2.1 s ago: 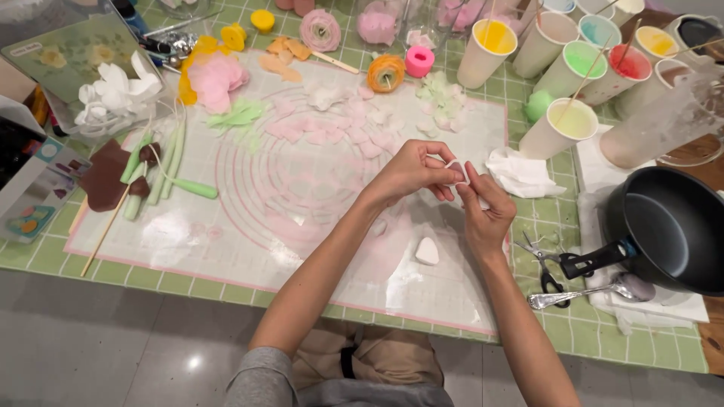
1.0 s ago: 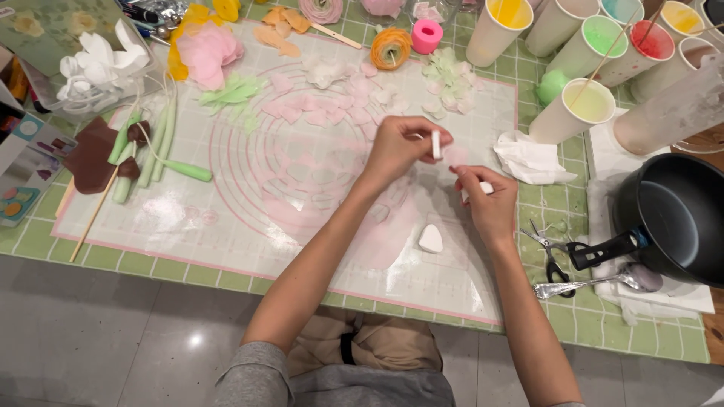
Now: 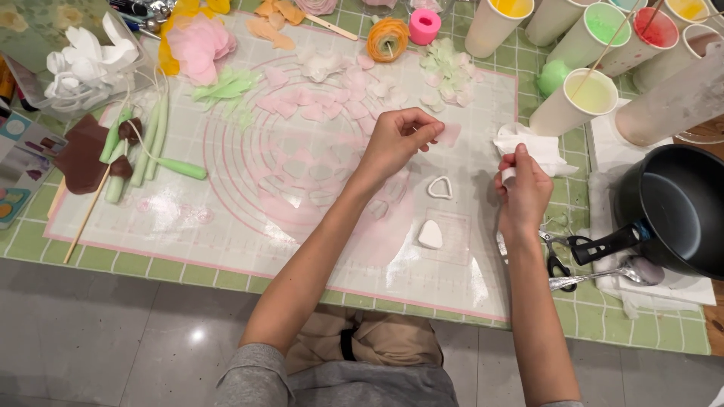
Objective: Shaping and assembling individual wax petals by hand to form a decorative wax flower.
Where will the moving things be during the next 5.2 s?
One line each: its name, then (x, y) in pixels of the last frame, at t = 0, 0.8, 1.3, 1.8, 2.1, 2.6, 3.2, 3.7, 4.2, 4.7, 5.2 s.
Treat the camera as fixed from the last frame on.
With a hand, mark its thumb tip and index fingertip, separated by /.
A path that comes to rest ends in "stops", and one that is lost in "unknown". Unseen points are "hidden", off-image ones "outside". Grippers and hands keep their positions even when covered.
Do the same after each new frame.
white petal mold half, thick rounded triangle: (430, 234) (430, 234) (430, 234) (430, 234) (431, 234) (461, 158) (463, 162) (463, 162) (475, 153) (464, 162) (466, 167)
white petal mold half, concave: (508, 176) (457, 167) (459, 161) (480, 155) (484, 154) (473, 153) hidden hidden (470, 163) hidden hidden
thin pale pink wax petal: (448, 133) (455, 165) (459, 160) (480, 154) (484, 153) hidden hidden hidden hidden hidden hidden
left hand: (440, 126)/(441, 132) (455, 158)/(448, 159) (460, 155)/(453, 136) (441, 167)/(437, 158) (417, 248)/(435, 222) (471, 175)/(459, 145) (476, 177)/(458, 148) (475, 177)/(455, 151) (467, 167)/(467, 144) (465, 169)/(461, 161) (466, 172)/(461, 165)
right hand: (522, 148)/(506, 163) (477, 157)/(449, 148) (472, 158)/(454, 145) (498, 151)/(478, 142) (504, 154)/(485, 143) (486, 155)/(466, 144) (481, 162)/(466, 144) (487, 157)/(464, 142) (481, 163)/(477, 141) (471, 173)/(467, 166) (476, 177)/(475, 177)

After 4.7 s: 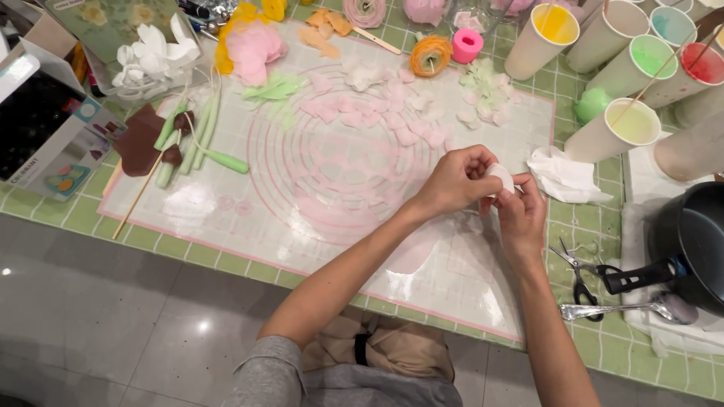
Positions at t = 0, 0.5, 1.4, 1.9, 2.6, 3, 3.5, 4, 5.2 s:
white petal mold half, thick rounded triangle: (499, 177) (500, 182) (506, 182) (510, 182) (499, 187) (510, 182) (512, 173) (492, 198) (473, 242)
white petal mold half, concave: hidden hidden hidden hidden hidden hidden (520, 181) (544, 169) (509, 191)
thin pale pink wax petal: hidden hidden hidden hidden hidden hidden hidden (544, 167) (513, 187)
left hand: (499, 184)/(496, 176) (501, 187)/(496, 180) (510, 184)/(503, 179) (506, 185)/(507, 177) (504, 178)/(499, 182) (510, 188)/(510, 178) (506, 191)/(512, 158) (484, 214)/(489, 191) (511, 187)/(530, 174)
right hand: (503, 189)/(500, 182) (508, 193)/(506, 193) (517, 187)/(514, 192) (523, 184)/(519, 190) (512, 189)/(514, 196) (526, 186)/(522, 192) (540, 176)/(522, 181) (572, 176)/(543, 150) (530, 185)/(505, 172)

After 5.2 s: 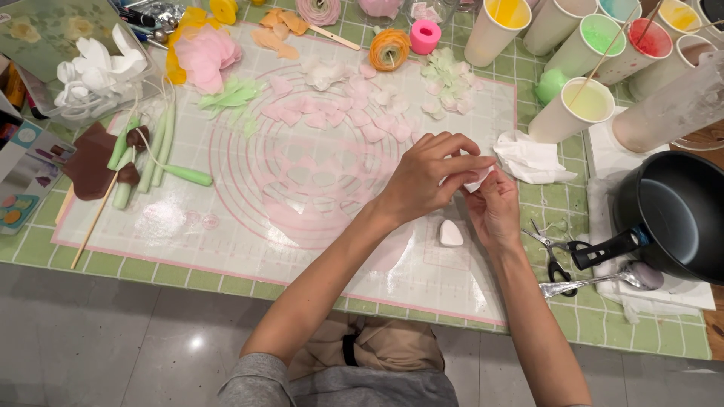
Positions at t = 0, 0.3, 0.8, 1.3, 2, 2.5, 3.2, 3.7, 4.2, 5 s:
white petal-shaped outline cutter: hidden hidden (439, 196) (439, 196) (439, 196) (439, 196) (439, 196) (439, 196) (437, 194) (402, 233)
white petal mold half, concave: (476, 181) (472, 183) (465, 185) (483, 200) (485, 200) hidden hidden hidden hidden (446, 223)
thin pale pink wax petal: (478, 176) (473, 179) (453, 158) (450, 172) (451, 172) (437, 151) hidden hidden hidden hidden
left hand: (475, 177)/(491, 162) (468, 177)/(478, 169) (450, 149)/(450, 143) (450, 158)/(458, 139) (453, 159)/(460, 138) (441, 148)/(442, 127) (275, 96)/(284, 83) (385, 172)/(394, 161) (434, 205)/(440, 183) (393, 243)/(412, 218)
right hand: (495, 173)/(471, 162) (491, 173)/(463, 172) (489, 172)/(461, 166) (458, 180)/(460, 172) (459, 176)/(464, 171) (464, 178)/(470, 158) (471, 177)/(459, 172) (501, 170)/(479, 172) (498, 165)/(481, 165) (416, 234)/(415, 219)

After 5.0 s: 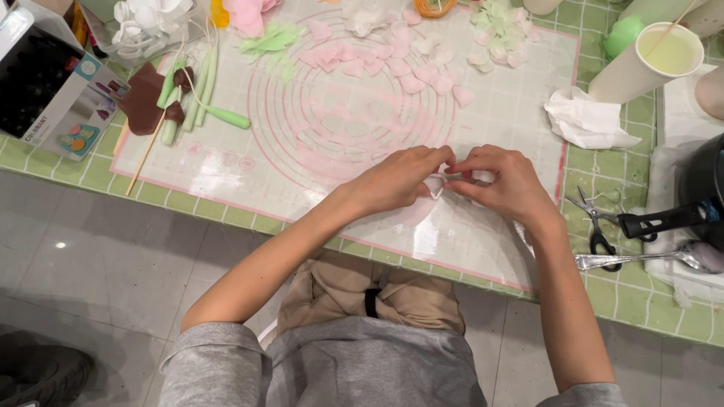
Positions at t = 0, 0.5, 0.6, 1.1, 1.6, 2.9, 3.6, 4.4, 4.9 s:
left hand: (425, 193)/(447, 168) (422, 188)/(433, 173) (421, 183)/(429, 174) (432, 178)/(430, 175) (422, 179)/(427, 180) (438, 191)/(441, 177) (426, 192)/(433, 184) (430, 189)/(428, 180) (429, 189)/(428, 180)
right hand: (450, 186)/(450, 171) (443, 197)/(449, 180) (443, 197)/(449, 181) (446, 192)/(452, 185) (443, 193)/(453, 185) (455, 197)/(455, 177) (451, 205)/(451, 181) (445, 198)/(451, 193) (443, 198)/(452, 193)

